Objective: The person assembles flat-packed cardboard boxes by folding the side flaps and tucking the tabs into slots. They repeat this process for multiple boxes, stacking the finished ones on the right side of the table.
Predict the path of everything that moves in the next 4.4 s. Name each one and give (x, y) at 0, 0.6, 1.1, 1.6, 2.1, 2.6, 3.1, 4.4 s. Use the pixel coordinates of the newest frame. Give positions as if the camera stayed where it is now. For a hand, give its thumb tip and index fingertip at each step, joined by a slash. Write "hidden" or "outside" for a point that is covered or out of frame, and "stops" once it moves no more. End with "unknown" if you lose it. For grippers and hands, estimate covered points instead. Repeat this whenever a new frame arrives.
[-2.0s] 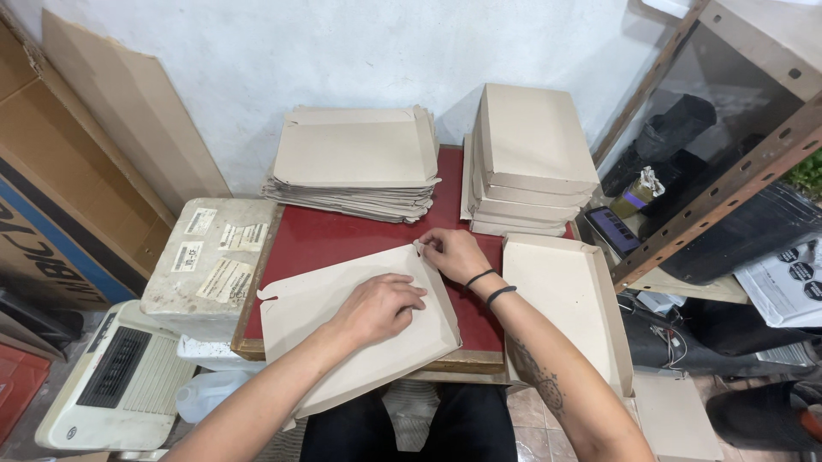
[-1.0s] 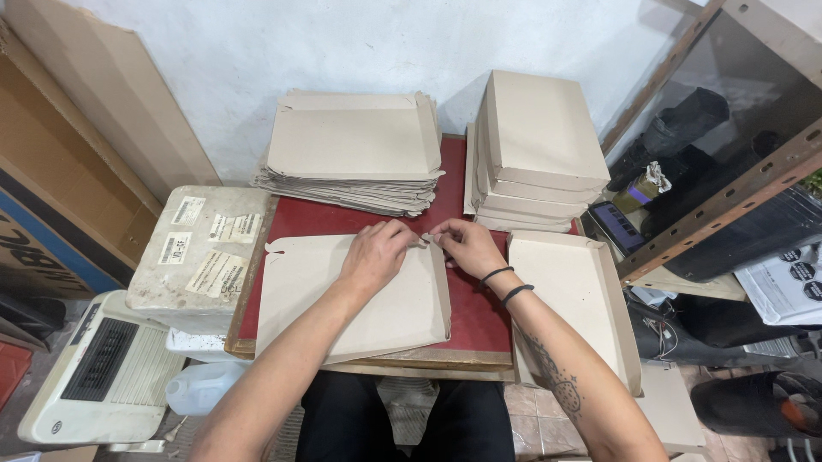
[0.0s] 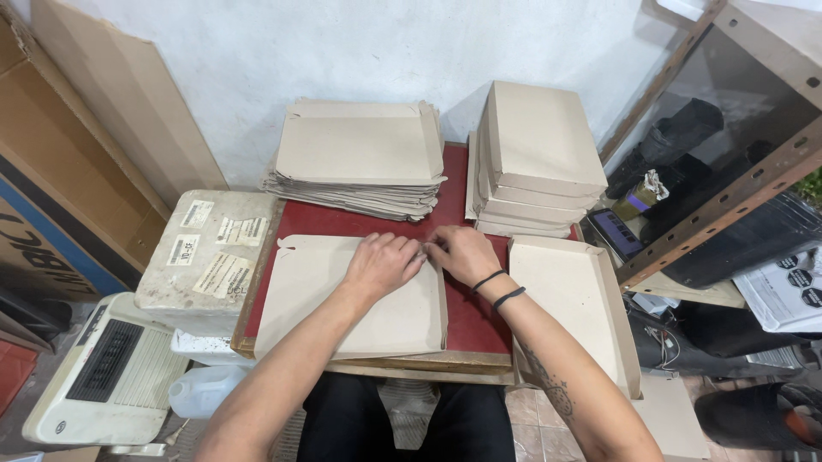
cardboard box lid: (352, 296) (366, 317) (370, 315) (378, 315) (379, 317) (380, 316) (380, 317) (348, 300)
left hand: (420, 255)/(409, 253) (384, 294)/(380, 275) (402, 264)/(401, 245) (400, 242)/(402, 238) (399, 242)/(399, 242) (399, 241)/(401, 238) (400, 242)/(400, 239) (399, 273)/(403, 257)
right hand: (430, 247)/(430, 244) (429, 271)/(430, 271) (430, 245)/(426, 238) (436, 243)/(430, 236) (426, 237)/(420, 235) (433, 240)/(427, 235) (417, 238)/(414, 235) (427, 248)/(421, 239)

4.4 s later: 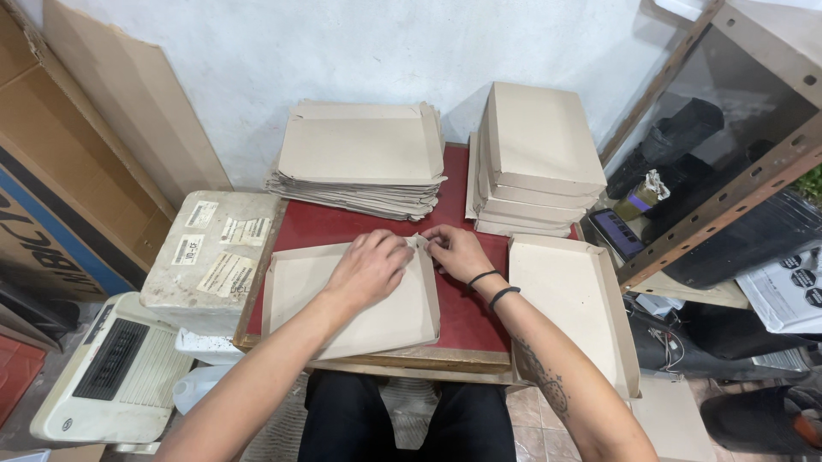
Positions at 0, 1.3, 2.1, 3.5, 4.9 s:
cardboard box lid: (352, 298) (361, 303) (397, 293) (638, 262) (578, 308)
cardboard box base tray: (570, 313) (570, 313) (570, 313) (587, 357) (583, 397)
left hand: (402, 272)/(405, 255) (403, 244)/(401, 239) (375, 236)/(380, 225) (512, 401)/(511, 400) (513, 370)/(511, 353)
right hand: (430, 247)/(423, 238) (419, 243)/(416, 235) (450, 259)/(445, 236) (721, 288)/(695, 258) (596, 380)/(587, 351)

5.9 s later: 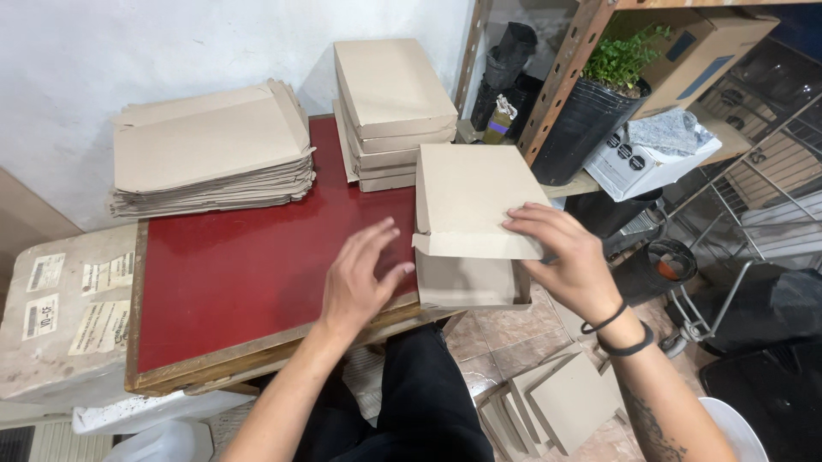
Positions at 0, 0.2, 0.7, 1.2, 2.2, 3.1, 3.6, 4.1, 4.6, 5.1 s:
cardboard box lid: (478, 203) (446, 194) (275, 270) (278, 283) (281, 285) (469, 127) (492, 177) (480, 202) (473, 231) (469, 235)
cardboard box base tray: (471, 275) (471, 275) (471, 275) (471, 275) (471, 275) (471, 275) (477, 258) (485, 264) (463, 293) hidden
left hand: (413, 266)/(399, 233) (393, 207)/(384, 169) (281, 198)/(288, 195) (286, 216)/(310, 210) (291, 218)/(312, 211) (416, 252)/(409, 242) (449, 322)/(447, 314) (452, 318)/(449, 313) (450, 304)/(443, 296) (429, 303)/(431, 293)
right hand: (516, 253)/(504, 225) (500, 246)/(497, 209) (364, 212)/(360, 177) (352, 198)/(339, 194) (335, 204)/(334, 200) (558, 129)/(541, 103) (550, 183)/(536, 165) (524, 215)/(510, 201) (488, 268)/(478, 260) (485, 299)/(473, 271)

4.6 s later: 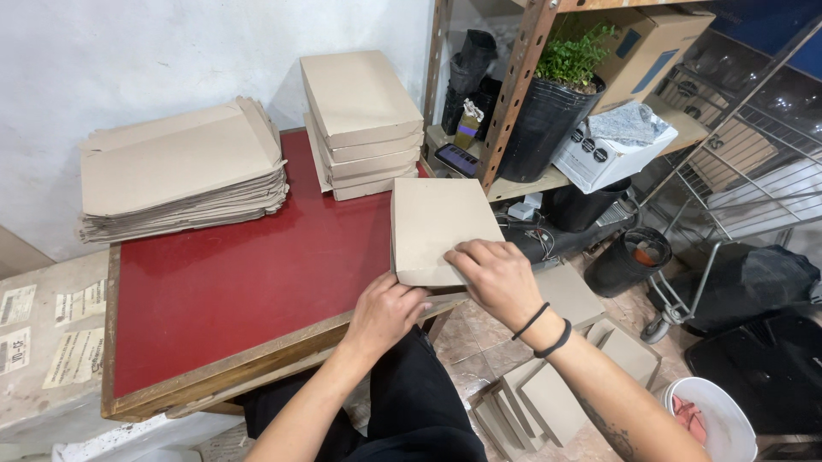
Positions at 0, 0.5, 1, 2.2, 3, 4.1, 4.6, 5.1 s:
left hand: (428, 304)/(421, 298) (406, 305)/(408, 295) (394, 301)/(383, 293) (394, 302)/(394, 284) (438, 309)/(451, 265) (455, 308)/(459, 265) (469, 307)/(467, 271) (469, 305)/(467, 272)
right hand: (460, 265)/(450, 259) (460, 297)/(446, 270) (451, 304)/(439, 277) (468, 304)/(463, 270) (471, 312)/(481, 296) (465, 310)/(471, 304) stops

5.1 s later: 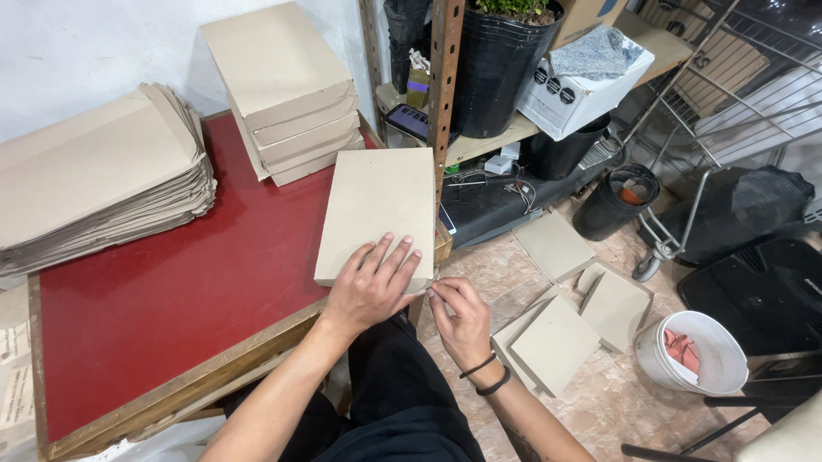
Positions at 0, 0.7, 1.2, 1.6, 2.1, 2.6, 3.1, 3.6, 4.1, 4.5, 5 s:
cardboard box lid: (378, 217) (380, 216) (387, 239) (390, 243) (393, 246) (387, 248) (380, 250) (376, 250) (329, 211) (273, 71) (267, 26)
left hand: (424, 289)/(419, 253) (408, 283)/(424, 259) (408, 318)/(430, 273) (396, 265)/(387, 225) (389, 216)/(380, 181) (382, 219)/(377, 189) (370, 286)/(366, 247) (370, 286)/(362, 246) (295, 231)/(293, 198) (270, 166)/(234, 104) (264, 88)/(240, 55)
right hand: (432, 290)/(429, 284) (443, 273)/(444, 250) (428, 223)/(443, 195) (426, 213)/(439, 184) (417, 229)/(433, 198) (391, 271)/(421, 231) (383, 216)/(403, 181) (400, 289)/(410, 240) (368, 311)/(365, 233) (340, 154)/(349, 103) (327, 76)/(335, 38)

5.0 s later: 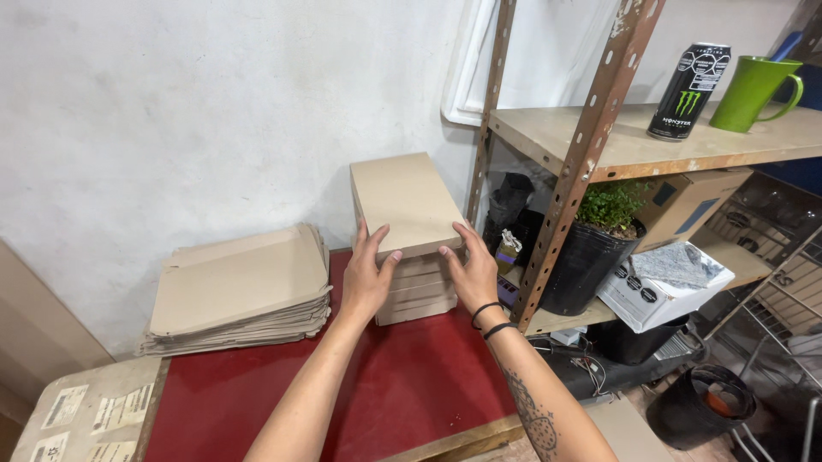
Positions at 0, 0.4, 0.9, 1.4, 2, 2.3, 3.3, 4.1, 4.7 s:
flat cardboard box blank: (238, 281) (238, 281) (238, 281) (235, 278) (228, 279) (232, 276) (289, 372) (333, 422) (323, 456)
left hand: (399, 252)/(387, 225) (393, 261)/(380, 235) (308, 298)/(303, 275) (258, 314)/(251, 317) (251, 320)/(255, 318) (248, 308)/(249, 311) (311, 434)/(319, 430) (315, 444)/(324, 417) (333, 415)/(342, 392)
right hand: (443, 247)/(455, 221) (444, 262)/(452, 232) (449, 319)/(449, 299) (411, 344)/(404, 342) (352, 342)/(346, 343) (352, 345)/(347, 345) (398, 340)/(392, 338) (383, 379)/(376, 372) (357, 394)/(349, 384)

